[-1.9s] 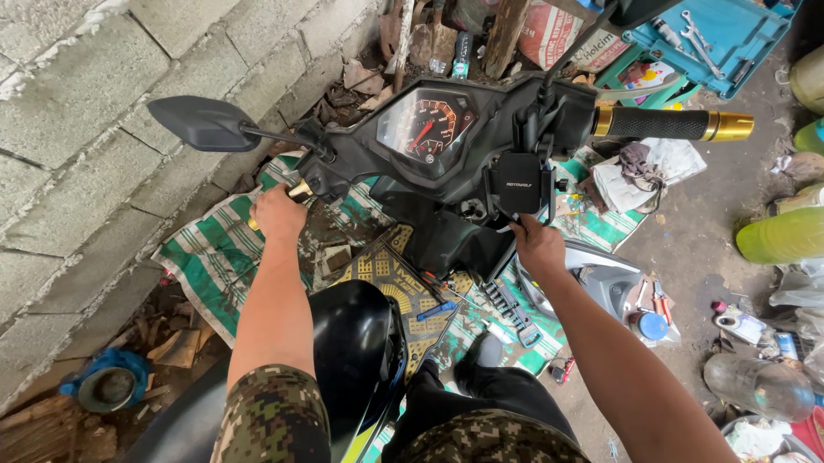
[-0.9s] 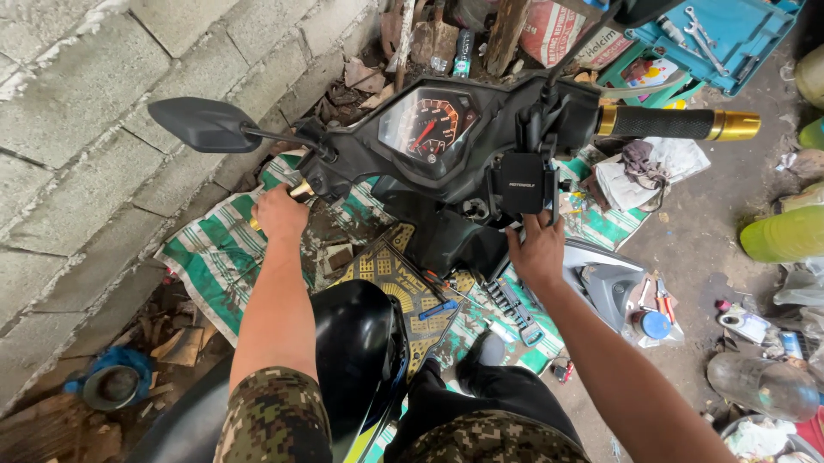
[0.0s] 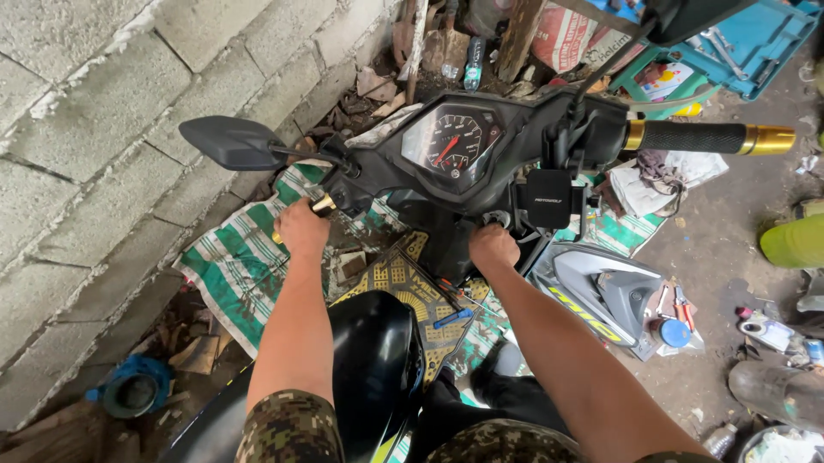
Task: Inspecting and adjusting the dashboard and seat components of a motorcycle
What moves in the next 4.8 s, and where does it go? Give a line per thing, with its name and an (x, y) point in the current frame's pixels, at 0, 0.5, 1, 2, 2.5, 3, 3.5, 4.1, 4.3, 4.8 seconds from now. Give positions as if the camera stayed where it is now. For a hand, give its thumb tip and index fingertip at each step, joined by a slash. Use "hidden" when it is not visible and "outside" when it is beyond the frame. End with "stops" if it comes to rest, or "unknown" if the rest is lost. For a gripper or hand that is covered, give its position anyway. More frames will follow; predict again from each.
right hand: (483, 223)/(487, 239) (587, 210)/(594, 198) (573, 207)/(583, 198) (480, 260)/(480, 265) (566, 183)/(596, 157) (557, 189)/(582, 153) (556, 180)/(582, 146) (558, 177)/(583, 142) stops

